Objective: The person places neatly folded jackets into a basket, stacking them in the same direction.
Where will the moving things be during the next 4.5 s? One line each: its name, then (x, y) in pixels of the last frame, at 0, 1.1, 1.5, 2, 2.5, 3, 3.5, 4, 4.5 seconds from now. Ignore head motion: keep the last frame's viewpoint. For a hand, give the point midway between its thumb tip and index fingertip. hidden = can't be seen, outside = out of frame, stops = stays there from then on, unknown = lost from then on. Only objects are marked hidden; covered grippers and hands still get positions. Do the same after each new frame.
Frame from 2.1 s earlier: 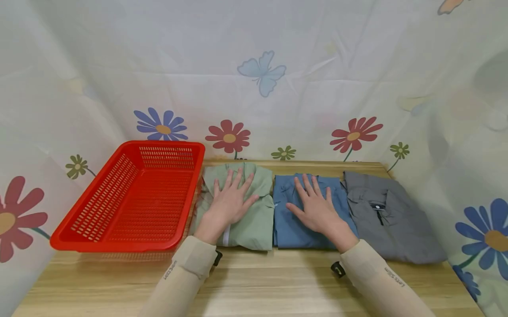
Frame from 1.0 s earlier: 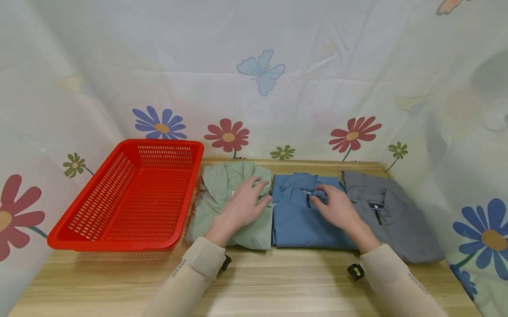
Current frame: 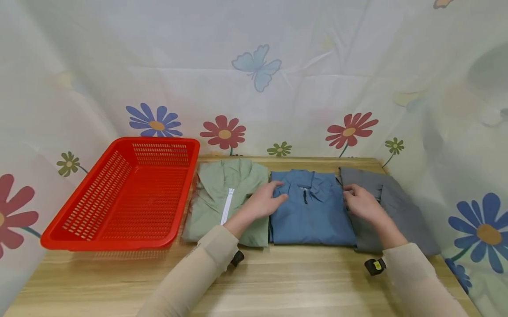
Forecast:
blue folded jacket: (310, 208) (310, 208) (310, 208) (308, 207) (308, 207) (308, 207) (311, 208) (301, 203) (284, 202)
left hand: (280, 187) (270, 186) (271, 186) (273, 188) (273, 186) (270, 184) (273, 184) (262, 181) (246, 178)
right hand: (336, 189) (330, 193) (328, 193) (325, 191) (330, 193) (331, 193) (331, 186) (324, 181) (307, 177)

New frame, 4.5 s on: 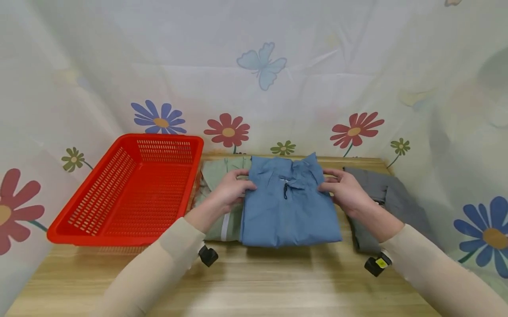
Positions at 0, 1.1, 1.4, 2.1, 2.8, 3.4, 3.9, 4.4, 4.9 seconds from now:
blue folded jacket: (288, 201) (232, 191) (219, 188) (189, 186) (171, 179) (162, 181) (157, 182) (150, 188) (142, 195)
left hand: (249, 177) (197, 164) (185, 162) (162, 159) (142, 156) (132, 159) (128, 160) unknown
right hand: (312, 176) (262, 163) (250, 159) (225, 161) (211, 156) (201, 160) (194, 163) (197, 177) (209, 190)

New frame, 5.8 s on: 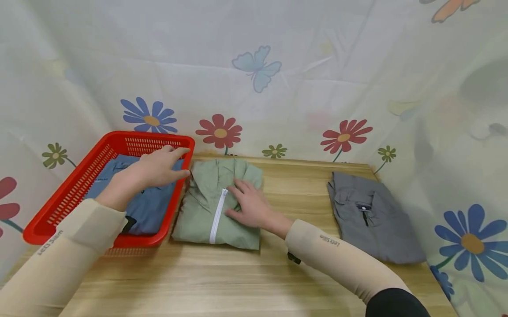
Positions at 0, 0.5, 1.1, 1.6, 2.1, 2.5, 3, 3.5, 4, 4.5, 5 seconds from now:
green folded jacket with white zipper: (221, 203) (226, 204) (243, 206) (256, 207) (259, 208) (258, 207) (258, 206) (258, 207) (258, 210) stops
left hand: (187, 162) (206, 171) (222, 177) (236, 188) (234, 185) (226, 184) (217, 187) (221, 189) (221, 192) stops
right hand: (223, 197) (226, 203) (243, 206) (255, 207) (267, 194) (290, 188) (287, 198) (282, 198) stops

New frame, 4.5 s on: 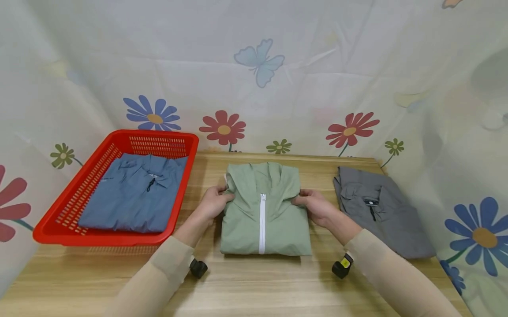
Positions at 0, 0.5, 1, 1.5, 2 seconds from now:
green folded jacket with white zipper: (264, 208) (264, 209) (256, 206) (240, 198) (226, 191)
left hand: (227, 190) (227, 190) (218, 185) (201, 175) (191, 169)
right hand: (285, 196) (286, 194) (279, 190) (267, 179) (253, 171)

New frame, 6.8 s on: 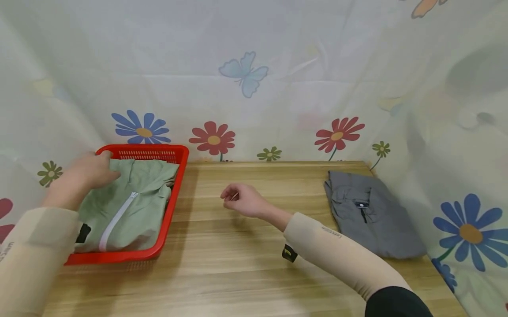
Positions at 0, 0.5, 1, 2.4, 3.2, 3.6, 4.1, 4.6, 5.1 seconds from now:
gray folded jacket: (371, 213) (371, 213) (371, 213) (368, 213) (349, 212) (332, 211) (311, 208) (289, 209) (273, 210)
right hand: (219, 201) (240, 204) (275, 197) (358, 201) (336, 205) (321, 204) (302, 201) (284, 200) (270, 201)

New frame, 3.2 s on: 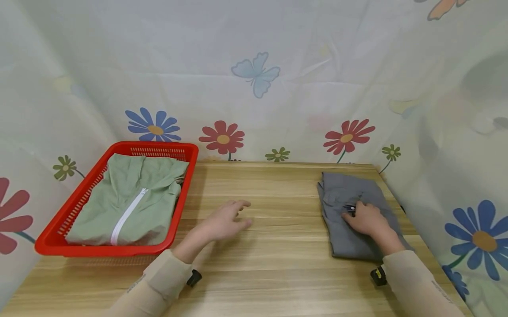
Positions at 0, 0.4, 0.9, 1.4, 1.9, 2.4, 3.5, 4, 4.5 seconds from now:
gray folded jacket: (358, 215) (341, 213) (319, 210) (298, 210) (282, 210) (268, 210) stops
left hand: (247, 211) (248, 208) (247, 204) (245, 201) (239, 200) (232, 197) (235, 195) stops
right hand: (344, 208) (328, 206) (310, 202) (292, 200) (278, 201) (277, 197) (295, 198) stops

